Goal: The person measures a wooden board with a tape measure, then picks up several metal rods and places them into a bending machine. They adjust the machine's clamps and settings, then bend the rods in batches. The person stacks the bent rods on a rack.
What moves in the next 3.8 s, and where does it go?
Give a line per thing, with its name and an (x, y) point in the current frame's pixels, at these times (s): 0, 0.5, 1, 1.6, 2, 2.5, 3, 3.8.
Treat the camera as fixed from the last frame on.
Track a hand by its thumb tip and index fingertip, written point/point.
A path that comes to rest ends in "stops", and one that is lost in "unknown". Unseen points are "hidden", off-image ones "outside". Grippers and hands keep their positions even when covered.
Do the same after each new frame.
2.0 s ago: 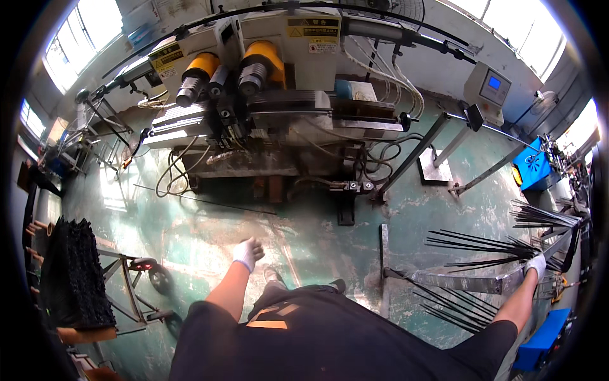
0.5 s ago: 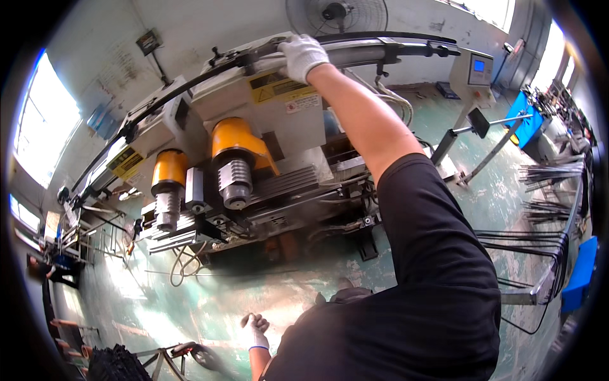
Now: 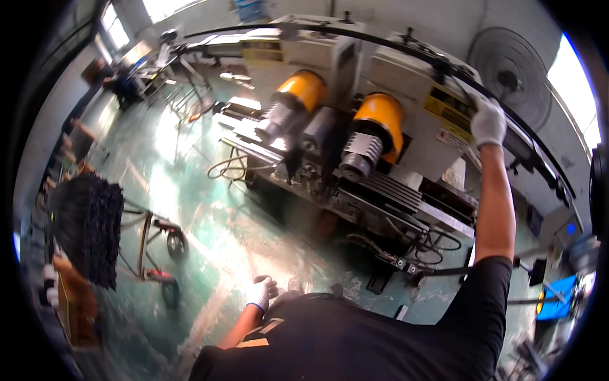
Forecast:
L-shaped metal hex key: (467, 96) (370, 184) (207, 175) (177, 112) (179, 77) (170, 67) (174, 64) (168, 66)
left hand: (270, 278)/(269, 275) (242, 240)/(243, 239) (204, 179)/(211, 177) (179, 115)/(185, 121) (164, 97)/(170, 100) (160, 67)/(169, 68) (177, 48)/(185, 51) (178, 47)/(188, 49)
right hand: (478, 106)/(474, 96) (421, 163)/(411, 147) (203, 164)/(206, 167) (176, 104)/(176, 108) (181, 76)/(178, 79) (170, 66)/(172, 66) (175, 62)/(177, 62) (176, 59)/(175, 59)

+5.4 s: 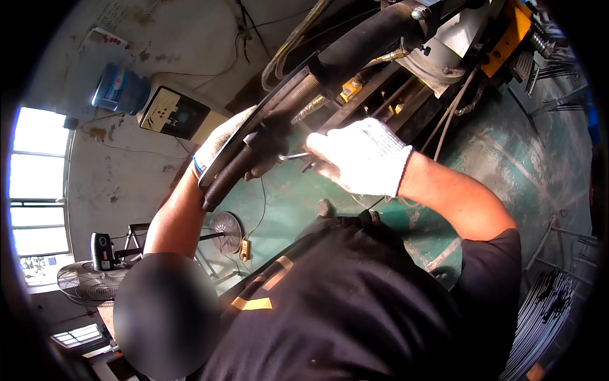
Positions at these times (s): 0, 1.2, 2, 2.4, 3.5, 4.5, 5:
L-shaped metal hex key: (299, 156) (282, 155) (282, 154) (328, 132) (300, 141) stops
left hand: (265, 117)/(281, 114) (262, 114)/(278, 111) (257, 111)/(272, 105) (258, 107)/(282, 113) (251, 123)/(269, 119) (253, 123)/(268, 120) (255, 123)/(267, 110)
right hand: (320, 161)/(319, 149) (278, 152)/(302, 158) (279, 152)/(301, 154) (303, 141)/(322, 143) (277, 156)/(286, 135) stops

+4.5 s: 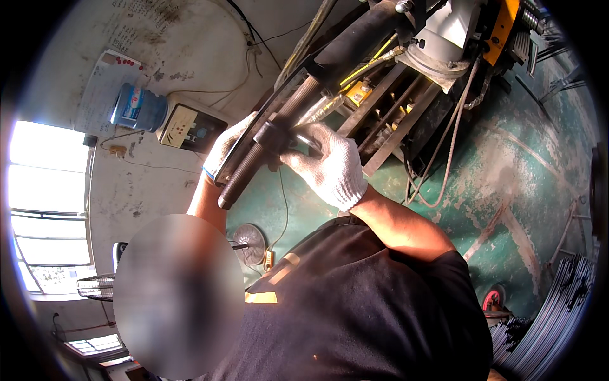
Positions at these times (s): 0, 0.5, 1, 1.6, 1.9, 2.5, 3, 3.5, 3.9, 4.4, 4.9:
L-shaped metal hex key: (305, 140) (304, 141) (305, 140) (302, 138) (301, 138) (294, 134) (291, 128) (293, 128) (292, 125) (338, 138) (276, 143)
left hand: (261, 128)/(275, 125) (263, 128)/(274, 116) (262, 125)/(274, 121) (279, 145)/(273, 115) (278, 144)/(274, 118) (288, 160)/(285, 127) (288, 157)/(282, 128) (279, 145)/(280, 130) (252, 130)/(283, 126) (257, 133)/(304, 137) (295, 197)/(297, 190)
right hand: (285, 156)/(292, 137) (285, 157)/(291, 137) (284, 157)/(291, 136) (281, 155)/(290, 134) (281, 155)/(290, 134) (274, 147)/(283, 129) (267, 144)/(281, 127) (271, 140)/(284, 123) (266, 137)/(281, 128) (324, 146)/(328, 140) (327, 166)/(319, 162)

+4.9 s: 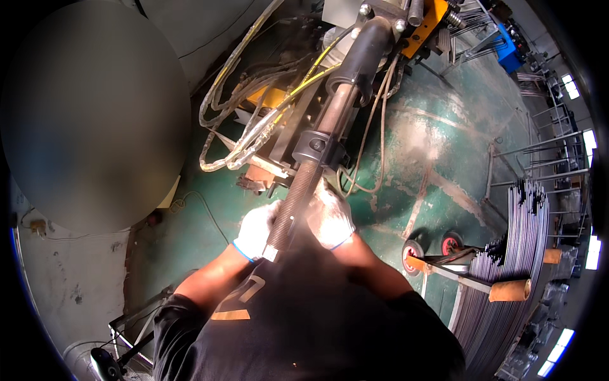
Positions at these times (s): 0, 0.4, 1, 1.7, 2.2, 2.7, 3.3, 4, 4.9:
L-shaped metal hex key: (283, 164) (228, 176) (228, 48) (297, 52) (310, 85) (308, 64) (324, 67) stops
left hand: (288, 222)/(286, 213) (235, 180)/(237, 171) (256, 93)/(269, 92) (309, 112)/(309, 110) (314, 139)/(308, 126) (323, 95)/(319, 99) (330, 86)/(335, 96) (319, 89)/(326, 98) (321, 111)/(320, 106)
right hand: (319, 178)/(308, 177) (269, 177)/(264, 172) (366, 135)/(313, 122) (357, 126)/(315, 131) (360, 127)/(318, 131) (358, 124)/(318, 128) (356, 121)/(321, 117) (358, 123)/(321, 118) (353, 123)/(322, 121)

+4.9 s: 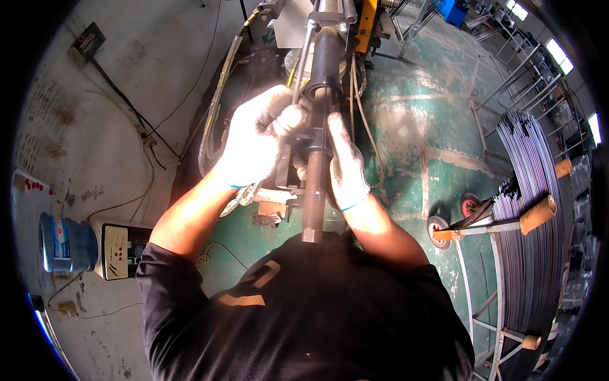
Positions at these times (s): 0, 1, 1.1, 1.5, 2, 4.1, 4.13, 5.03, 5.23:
L-shaped metal hex key: (300, 76) (305, 135) (307, 143) (298, 139) (297, 142) (241, 181) (241, 183) (269, 218) (274, 168)
left hand: (308, 109)/(306, 109) (311, 146)/(305, 133) (311, 146)/(305, 133) (303, 143)/(303, 133) (288, 151)/(292, 117) (287, 178)/(275, 183) (292, 178)/(275, 184) (262, 209)/(279, 192) (289, 171)/(288, 149)

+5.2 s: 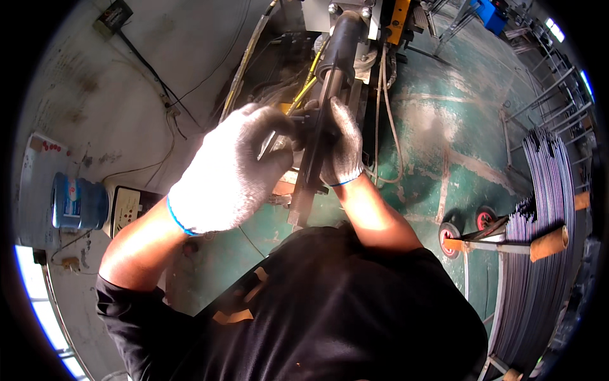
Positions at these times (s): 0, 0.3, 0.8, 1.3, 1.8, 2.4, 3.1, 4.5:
L-shaped metal hex key: (267, 145) (279, 150) (281, 129) (286, 128) (278, 137) (256, 201) hidden (486, 64)
left hand: (282, 150)/(285, 127) (280, 163)/(281, 131) (281, 145)/(270, 144) (305, 156)/(291, 139) (287, 138)/(289, 143) (276, 134)/(290, 139) (279, 187)/(282, 187) (481, 69)/(481, 75)
right hand: (340, 97)/(308, 107) (333, 102)/(304, 108) (320, 110)/(303, 108) (321, 110)/(305, 110) (335, 101)/(305, 108) (338, 100)/(310, 107) (323, 108)/(302, 112) (493, 54)/(491, 55)

